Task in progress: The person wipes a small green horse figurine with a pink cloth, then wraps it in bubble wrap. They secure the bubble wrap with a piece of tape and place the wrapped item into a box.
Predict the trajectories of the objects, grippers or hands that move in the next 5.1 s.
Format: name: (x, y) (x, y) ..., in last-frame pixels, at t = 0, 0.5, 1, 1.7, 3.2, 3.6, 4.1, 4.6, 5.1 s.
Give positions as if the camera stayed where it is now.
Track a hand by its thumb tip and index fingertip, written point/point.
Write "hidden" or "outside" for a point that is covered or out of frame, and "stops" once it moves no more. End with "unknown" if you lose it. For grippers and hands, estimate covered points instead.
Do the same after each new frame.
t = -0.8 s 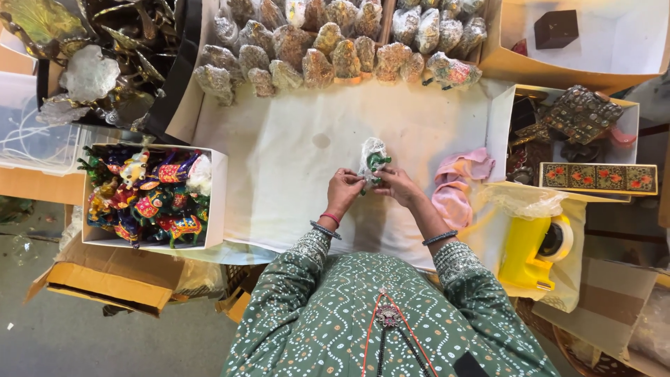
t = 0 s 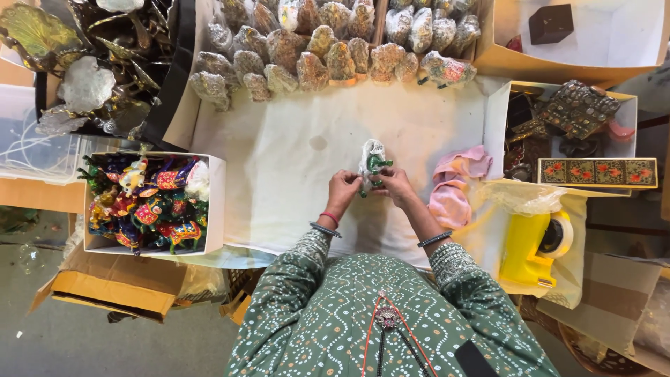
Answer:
piece of clear tape: hidden hidden hidden hidden hidden (559, 255) (539, 282) (513, 298) (384, 190)
left hand: (361, 177)/(358, 177) (363, 178)/(357, 166) (365, 179)/(369, 169) (363, 179)/(365, 176) (362, 178)/(364, 172) (364, 179)/(366, 173) (365, 177)/(367, 170) (367, 181)/(369, 175) (370, 183)/(371, 179)
right hand: (372, 175)/(371, 174) (370, 175)/(373, 172) (372, 172)/(373, 166) (370, 176)/(371, 170) (549, 262)/(546, 262) (563, 261)/(561, 262) (547, 288)/(545, 288) (529, 295)/(528, 296) (388, 193)/(390, 195)

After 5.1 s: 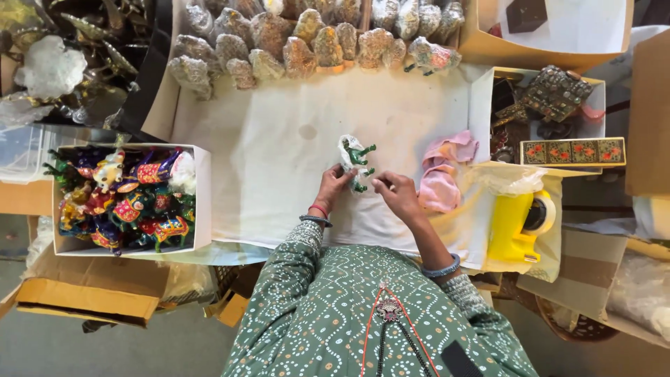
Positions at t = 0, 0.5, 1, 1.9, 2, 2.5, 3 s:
right hand: (375, 181)/(376, 183) (362, 171)/(369, 171) (368, 168)/(372, 167) (360, 171)/(368, 147) (364, 169)/(381, 139) (370, 166)/(381, 154) (372, 167)/(387, 156)

